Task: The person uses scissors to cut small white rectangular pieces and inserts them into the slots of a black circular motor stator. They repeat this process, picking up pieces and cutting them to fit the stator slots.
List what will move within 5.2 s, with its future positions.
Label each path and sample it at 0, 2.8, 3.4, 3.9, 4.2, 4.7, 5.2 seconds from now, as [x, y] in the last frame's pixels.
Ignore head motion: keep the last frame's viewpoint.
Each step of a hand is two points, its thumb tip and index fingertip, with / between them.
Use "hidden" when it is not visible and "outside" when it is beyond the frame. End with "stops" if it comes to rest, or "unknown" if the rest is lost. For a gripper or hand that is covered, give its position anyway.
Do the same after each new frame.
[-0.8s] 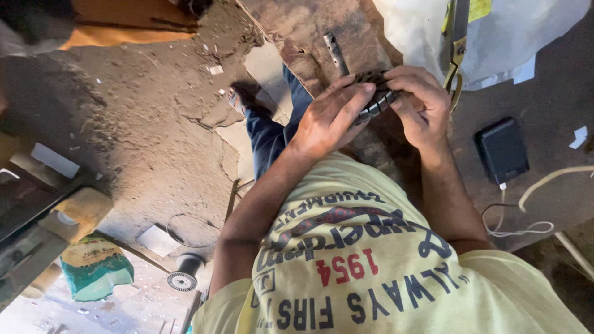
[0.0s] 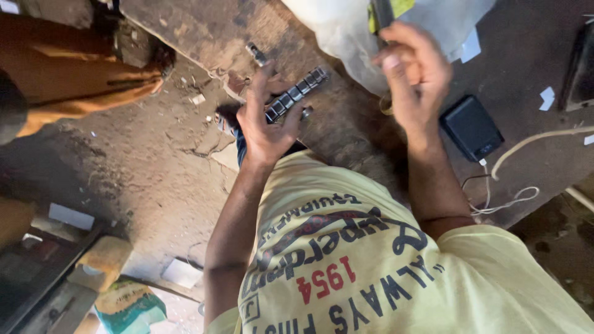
black circular motor stator: [295, 95] [297, 87] [319, 94] [312, 87] [306, 94] [301, 75] [314, 79]
large brass-handled scissors: [384, 42] outside stops
white plastic bag: [390, 32] outside outside outside outside stops
left hand: [302, 101]/[270, 62] [298, 97]/[284, 68] [317, 99]/[296, 70] [310, 97]/[299, 65] [301, 102]/[286, 71] [288, 61]/[285, 45] [298, 69]/[295, 53]
right hand: [391, 57]/[396, 30] outside outside outside outside [424, 56]/[423, 13] [454, 43]/[463, 15]

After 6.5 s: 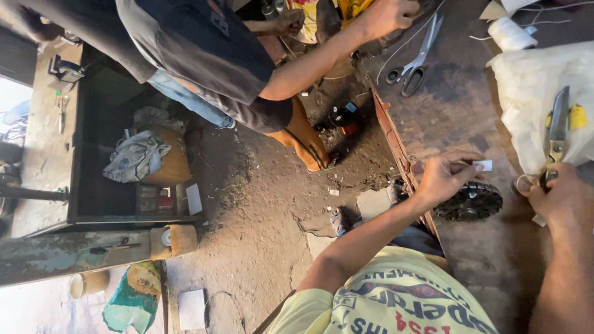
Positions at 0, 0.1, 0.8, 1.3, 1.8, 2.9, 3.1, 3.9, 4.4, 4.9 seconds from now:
black circular motor stator: [467, 201] [467, 201] [467, 201] [467, 201] [467, 201] [467, 201] [467, 201] [476, 184] [483, 189] [482, 188]
large brass-handled scissors: [555, 150] [566, 150] [494, 206] [492, 203] [486, 205] [530, 201] [527, 184] stops
small white rectangular piece: [483, 165] [488, 166] [474, 153] [469, 159] [472, 160] [480, 175] [487, 184] [496, 182] [493, 178] [488, 177]
left hand: [478, 166]/[481, 160] [483, 167]/[485, 158] [468, 157]/[470, 150] [461, 163]/[463, 156] [465, 163]/[467, 156] [477, 175]/[482, 169] [480, 186]/[485, 181] [470, 174]/[475, 162] [476, 177]/[491, 174] [482, 177]/[489, 161]
right hand: [524, 185]/[554, 176] [529, 181]/[557, 176] [481, 233]/[502, 238] [474, 238]/[504, 243] [475, 241]/[492, 241] [515, 231]/[530, 234] [512, 215]/[522, 201] [490, 193]/[496, 185] [494, 184]/[497, 183] [493, 181]/[497, 187]

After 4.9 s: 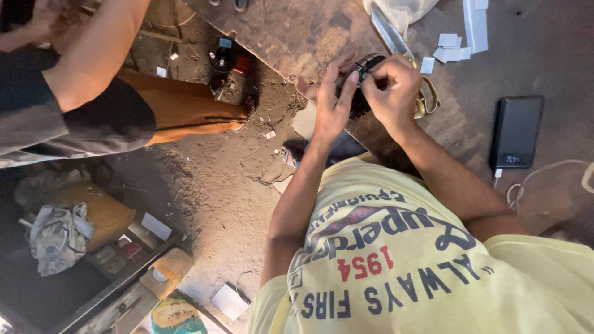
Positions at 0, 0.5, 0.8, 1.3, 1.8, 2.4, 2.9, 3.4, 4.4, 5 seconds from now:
black circular motor stator: [363, 85] [363, 83] [365, 82] [357, 79] [377, 91] [368, 93] [367, 91] [366, 80] [359, 94] [359, 94]
large brass-handled scissors: [407, 59] [407, 59] [407, 59] [407, 59] [407, 59] [407, 59] [407, 59] [407, 59] [407, 59] [415, 72]
small white rectangular piece: hidden hidden hidden hidden hidden hidden hidden [446, 53] [369, 59] [341, 49]
left hand: [355, 76]/[353, 54] [355, 73]/[353, 53] [354, 72]/[351, 53] [365, 78]/[342, 55] [377, 108]/[384, 89] [372, 108]/[382, 89] [375, 109]/[381, 91] [367, 89]/[349, 51] [368, 62]/[368, 48] [339, 52]/[339, 45]
right hand: [366, 75]/[371, 78] [367, 81]/[368, 75] [370, 73]/[380, 54] [368, 59]/[368, 49] [395, 113]/[392, 96] [388, 118]/[387, 105] [389, 116]/[391, 105] [445, 60]/[445, 48] [393, 61]/[390, 44] [414, 103]/[426, 101]

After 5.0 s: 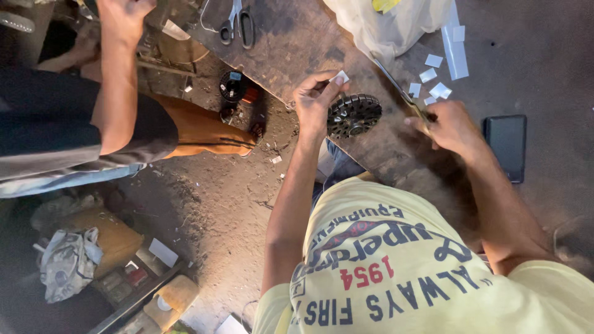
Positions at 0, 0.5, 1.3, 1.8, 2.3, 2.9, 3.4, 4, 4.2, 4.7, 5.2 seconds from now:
black circular motor stator: [353, 115] [353, 115] [353, 115] [353, 115] [355, 109] [360, 106] [360, 105] [360, 105] [360, 106] [370, 111] [364, 103]
large brass-handled scissors: [408, 100] [375, 110] [401, 113] [383, 93] stops
small white rectangular piece: [341, 78] [338, 83] [347, 84] [367, 106] [364, 104] [363, 100] [358, 97] [359, 97] [357, 100] hidden hidden
left hand: [339, 81]/[338, 74] [335, 84]/[334, 79] [347, 86]/[346, 77] [365, 112]/[365, 99] [344, 100]/[345, 87] [350, 100]/[352, 83] [352, 97]/[350, 80] [353, 98]/[350, 81] [349, 99]/[346, 83] [370, 119]/[362, 96] [365, 112]/[362, 94]
right hand: [408, 127]/[420, 126] [375, 149]/[403, 139] [397, 135]/[412, 131] [376, 108]/[372, 94] [367, 113]/[368, 103] [367, 100]/[367, 98] [359, 100]/[364, 98] [364, 98]/[371, 80] [365, 99]/[369, 70] [384, 105]/[381, 94] [383, 110]/[382, 104]

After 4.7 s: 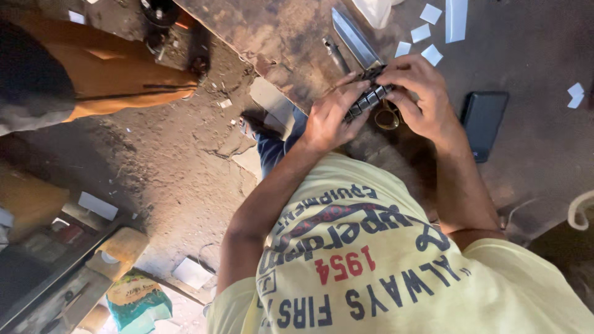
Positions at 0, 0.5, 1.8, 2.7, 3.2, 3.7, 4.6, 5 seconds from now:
black circular motor stator: [366, 96] [359, 86] [342, 87] [342, 87] [342, 87] [342, 87] [331, 92] [337, 94]
large brass-handled scissors: [373, 67] [373, 67] [383, 75] [364, 91] [368, 94] [400, 52] stops
small white rectangular piece: hidden hidden [329, 44] [324, 55] [330, 55] [336, 51] [359, 89] [341, 75]
left hand: [366, 108]/[361, 83] [361, 102]/[363, 84] [330, 44]/[324, 38] [324, 58]/[321, 49] [328, 59]/[326, 51] [336, 55]/[335, 41] [322, 79]/[327, 60] [323, 86]/[336, 75]
right hand: [384, 93]/[383, 78] [382, 97]/[382, 88] [402, 106]/[398, 82] [366, 142]/[395, 131] [370, 139]/[397, 131] [386, 98]/[404, 92] [363, 100]/[365, 88] [345, 83]/[349, 78]

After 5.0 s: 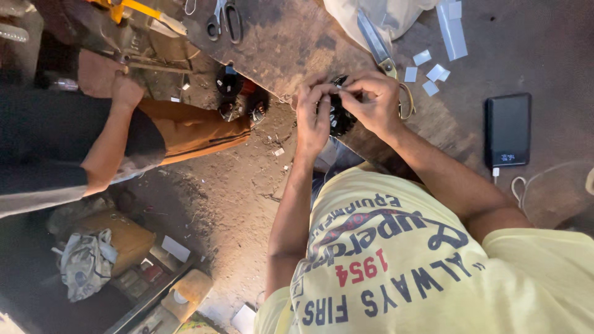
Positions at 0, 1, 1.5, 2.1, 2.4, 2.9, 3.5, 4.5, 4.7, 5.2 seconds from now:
black circular motor stator: [339, 105] [338, 98] [339, 100] [347, 96] [340, 107] stops
large brass-handled scissors: [387, 67] [387, 67] [387, 67] [387, 67] [387, 67] [382, 69] [364, 105] [366, 103] [372, 93] [385, 67]
small white rectangular piece: [410, 74] [410, 74] [388, 76] [362, 78] [346, 80] [311, 70] [323, 71] [323, 71] [324, 72] [336, 75]
left hand: [326, 99]/[334, 89] [324, 90]/[319, 80] [337, 95]/[321, 85] [348, 94]/[334, 70] [348, 85]/[341, 68] [316, 69]/[316, 64] [320, 72]/[317, 67] [322, 74]/[320, 69] [323, 75]/[320, 66] [331, 73]/[332, 66]
right hand: [343, 94]/[345, 89] [341, 98]/[342, 93] [359, 74]/[363, 60] [414, 79]/[416, 68] [363, 76]/[363, 70] [393, 106]/[400, 90] [363, 145]/[385, 129] [367, 137]/[382, 126] [372, 120]/[386, 110] [338, 97]/[342, 81]

